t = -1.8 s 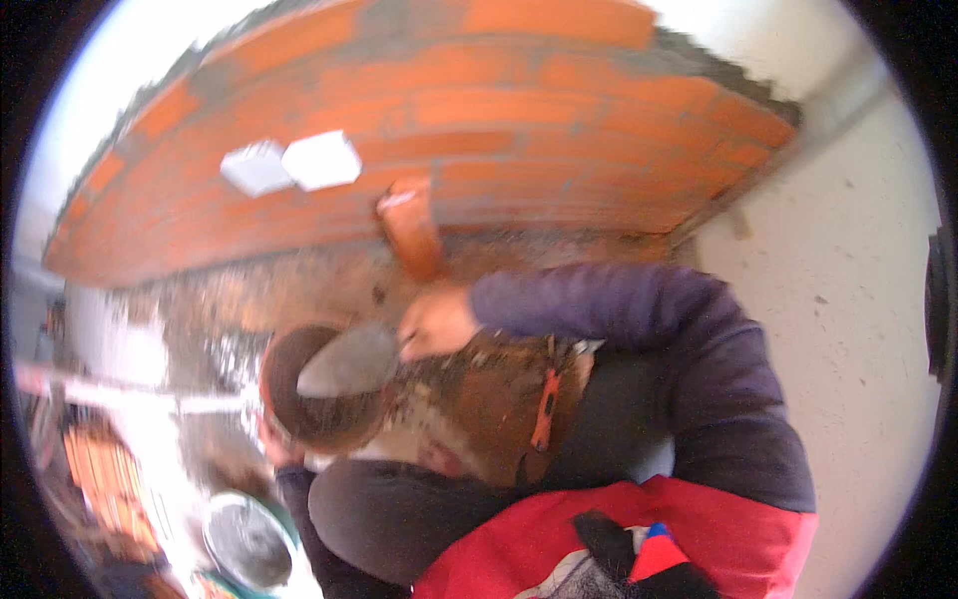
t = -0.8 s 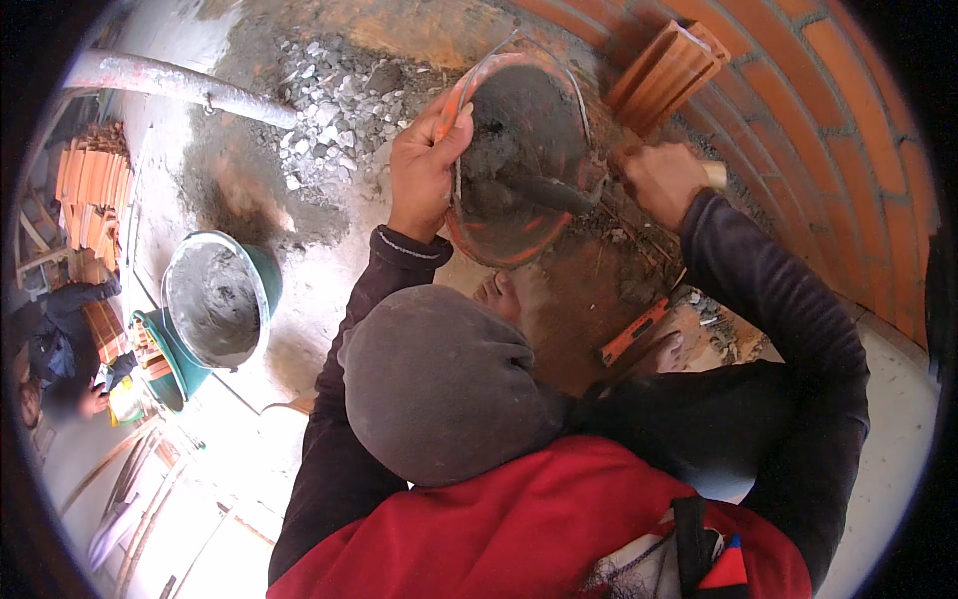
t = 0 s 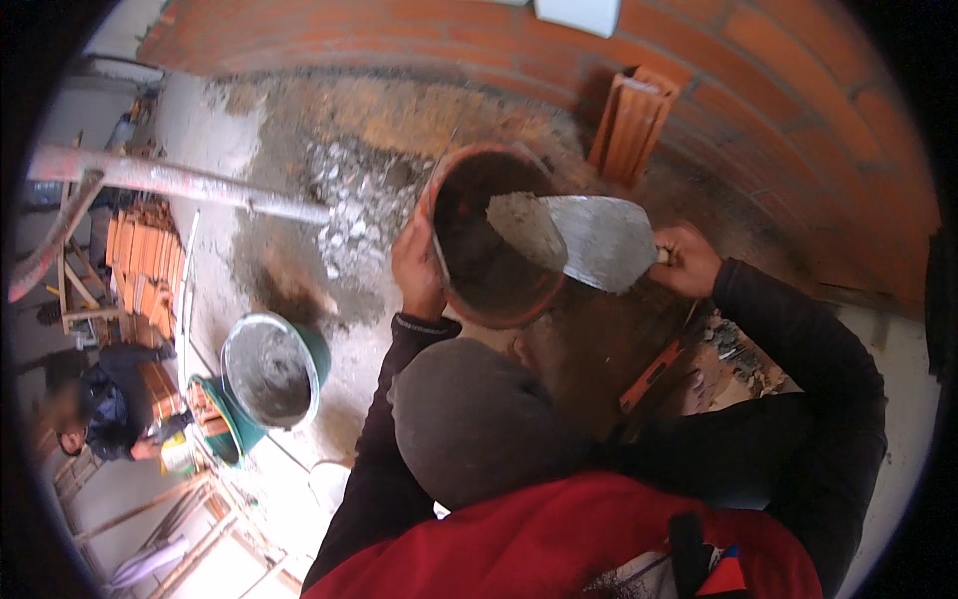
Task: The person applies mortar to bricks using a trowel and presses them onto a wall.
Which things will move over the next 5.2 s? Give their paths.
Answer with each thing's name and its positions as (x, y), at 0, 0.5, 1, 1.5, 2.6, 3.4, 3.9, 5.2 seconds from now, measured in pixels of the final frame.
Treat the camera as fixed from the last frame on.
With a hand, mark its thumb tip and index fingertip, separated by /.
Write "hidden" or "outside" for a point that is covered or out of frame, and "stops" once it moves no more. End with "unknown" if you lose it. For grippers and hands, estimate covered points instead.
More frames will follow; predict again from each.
steel trowel with wooden handle: (605, 243) (886, 261) hidden (917, 249) (925, 305) hidden hidden hidden
orange mortar bucket: (494, 235) (484, 225) (486, 219) (473, 213) (479, 215) (488, 219) stops
left hand: (414, 219)/(431, 194) (401, 200)/(419, 183) (399, 188)/(422, 168) (388, 182)/(410, 162) (395, 186)/(417, 167) (403, 193)/(423, 178) (401, 189)/(419, 171) (404, 182)/(427, 166)
right hand: (652, 275)/(635, 263) (875, 325)/(874, 315) (916, 314)/(912, 330) (904, 313)/(890, 320) (902, 356)/(891, 363) unknown

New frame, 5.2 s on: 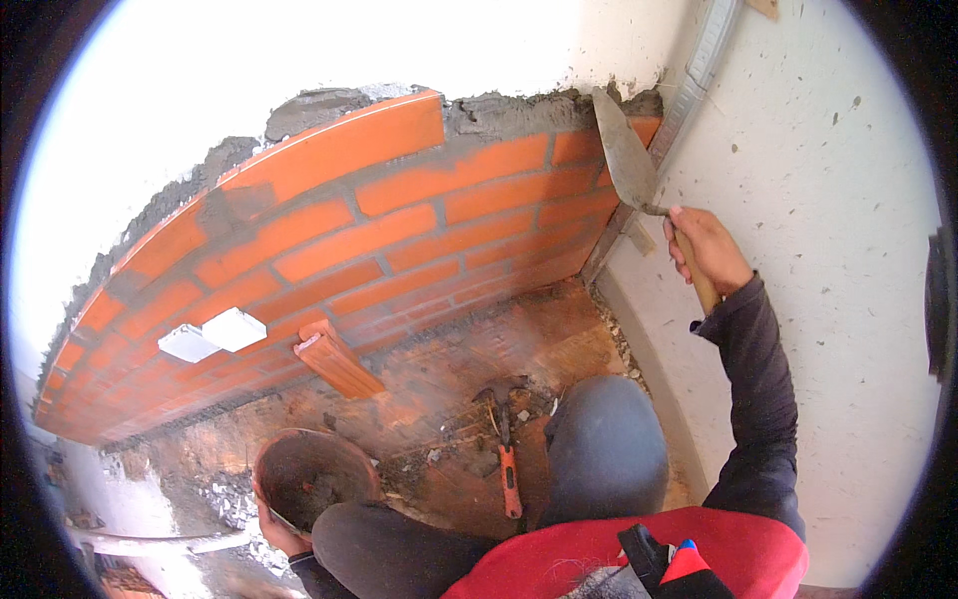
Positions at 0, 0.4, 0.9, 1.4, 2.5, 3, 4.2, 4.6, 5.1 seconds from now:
steel trowel with wooden handle: (629, 162) (659, 148) (668, 132) (654, 147) (669, 143) (664, 141) (659, 125) (697, 326) (650, 250)
right hand: (672, 208)/(674, 242) (707, 184)/(727, 217) (715, 168)/(737, 177) (707, 154)/(735, 188) (716, 216)/(719, 195) (707, 215)/(712, 197) (698, 200)/(704, 183) (686, 387)/(686, 400) (665, 316)/(665, 329)

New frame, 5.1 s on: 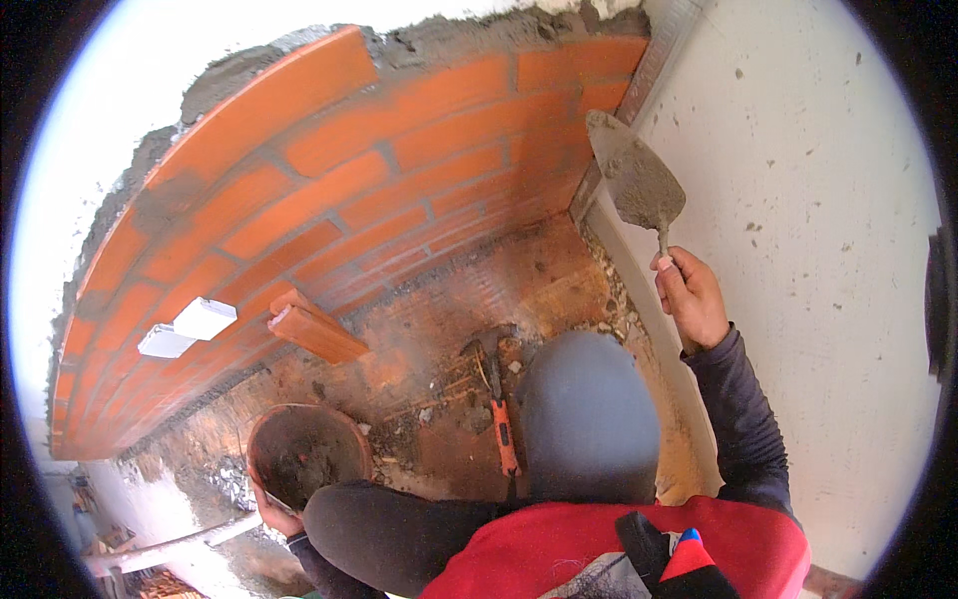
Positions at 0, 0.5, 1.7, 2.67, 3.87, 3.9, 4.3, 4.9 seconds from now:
steel trowel with wooden handle: (642, 184) (651, 67) (607, 61) (572, 108) (405, 289) (392, 306) (359, 429) (383, 449)
left hand: (250, 484)/(253, 464) (250, 483)/(255, 460) (249, 480)/(256, 459) (250, 484)/(252, 461) (267, 477)/(266, 458) (267, 479)/(266, 459) (270, 483)/(267, 464) (269, 492)/(265, 471)
right hand: (662, 259)/(662, 274) (688, 150)/(697, 134) (681, 133)/(681, 114) (600, 169)/(592, 201) (474, 322)/(473, 310) (457, 325)/(449, 314) (348, 376)/(340, 374) (411, 416)/(401, 416)

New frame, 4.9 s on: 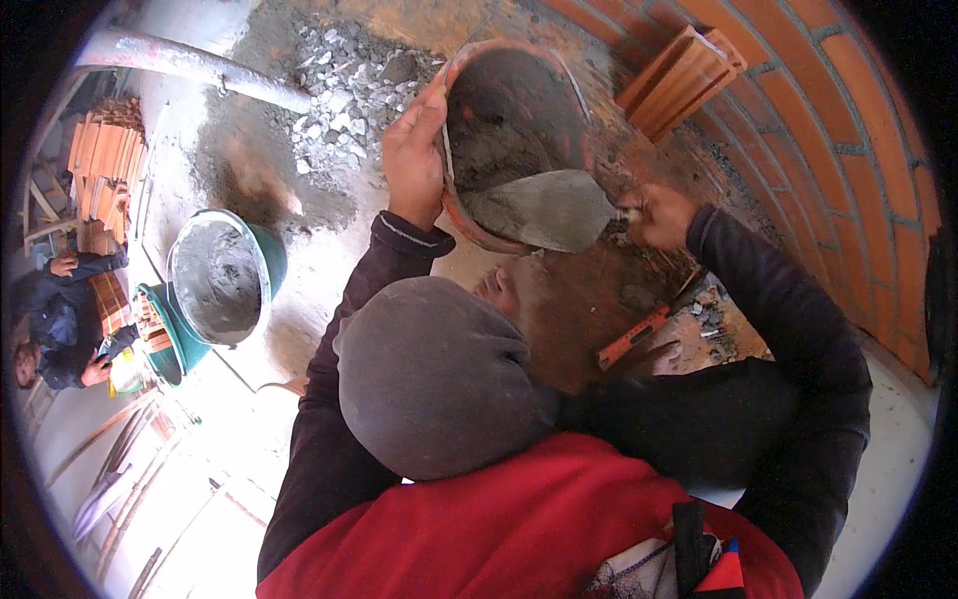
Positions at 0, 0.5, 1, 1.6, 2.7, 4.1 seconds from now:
steel trowel with wooden handle: (558, 210) (714, 178) (892, 397) (919, 367) (917, 412) hidden
orange mortar bucket: (513, 147) (516, 143) (487, 129) (472, 124) stops
left hand: (430, 98)/(452, 75) (433, 102)/(458, 75) (389, 84)/(419, 73) (381, 81)/(405, 71) (374, 97)/(401, 82) (375, 100)/(399, 83)
right hand: (628, 233)/(616, 218) (738, 248)/(730, 214) (843, 405)/(850, 393) (882, 369)/(891, 375) (887, 468)/(899, 455) unknown

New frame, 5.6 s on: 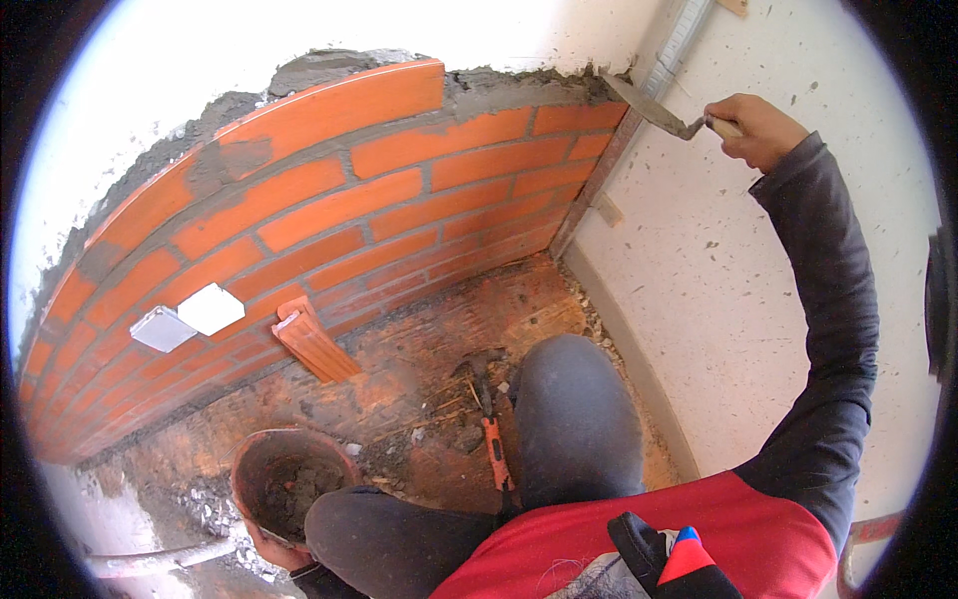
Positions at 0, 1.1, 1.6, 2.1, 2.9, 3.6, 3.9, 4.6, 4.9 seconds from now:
steel trowel with wooden handle: (656, 112) (636, 126) (660, 157) (602, 237) (578, 163) (357, 381) (318, 464) (338, 481) (314, 439)
left hand: (246, 520)/(248, 497) (242, 515)/(246, 493) (241, 522)/(243, 499) (235, 507)/(236, 485) (235, 493)/(241, 474) (253, 499)/(250, 480) (258, 503)/(253, 483) stops
right hand: (729, 142)/(724, 135) (700, 165)/(693, 151) (714, 223)/(710, 201) (621, 305)/(626, 293) (589, 236)/(590, 229) (422, 362)/(401, 355) (347, 435)/(345, 422) (362, 443)/(353, 436) (348, 395)/(327, 397)

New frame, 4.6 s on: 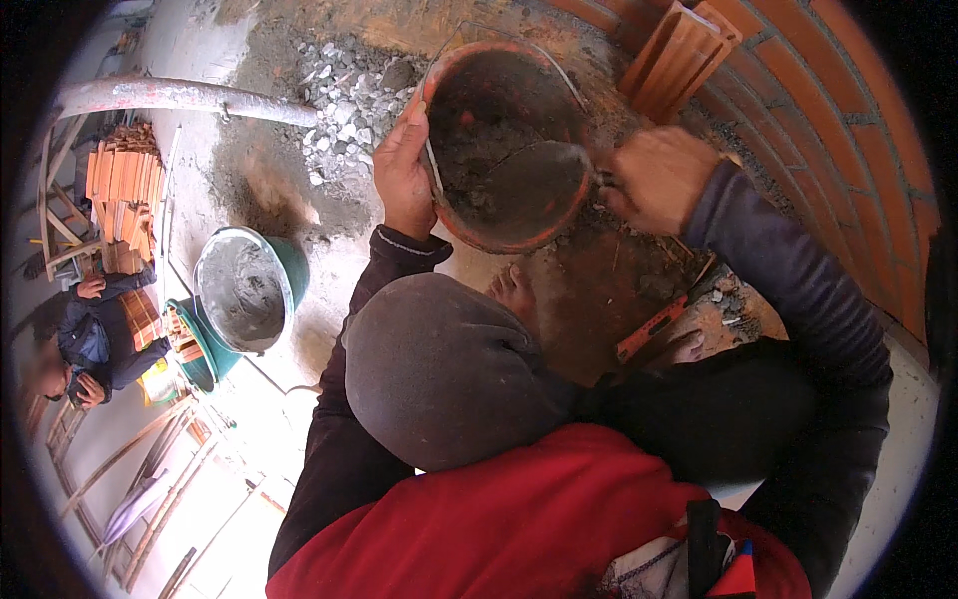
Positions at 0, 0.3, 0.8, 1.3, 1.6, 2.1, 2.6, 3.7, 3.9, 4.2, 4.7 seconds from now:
steel trowel with wooden handle: (545, 180) (575, 120) (587, 168) (570, 200) (600, 188) (909, 340) hidden hidden hidden hidden hidden
orange mortar bucket: (504, 147) (511, 147) (515, 148) (514, 148) (507, 148) (480, 136) (467, 124) (474, 127) (475, 126) (477, 127) (469, 126)
left hand: (413, 113)/(433, 85) (418, 111)/(439, 83) (437, 107)/(455, 83) (432, 107)/(452, 81) (416, 123)/(430, 95) (395, 112)/(407, 89) (374, 101)/(389, 88) (371, 105)/(392, 80) (372, 105)/(393, 78) (371, 101)/(396, 77) (364, 104)/(385, 81)
right hand: (624, 188)/(619, 169) (671, 141)/(647, 112) (657, 131)/(658, 124) (649, 202)/(640, 184) (656, 230)/(651, 218) (850, 365)/(861, 346) (895, 373)/(902, 375) (913, 331)/(917, 338) (911, 368)/(916, 368) unknown

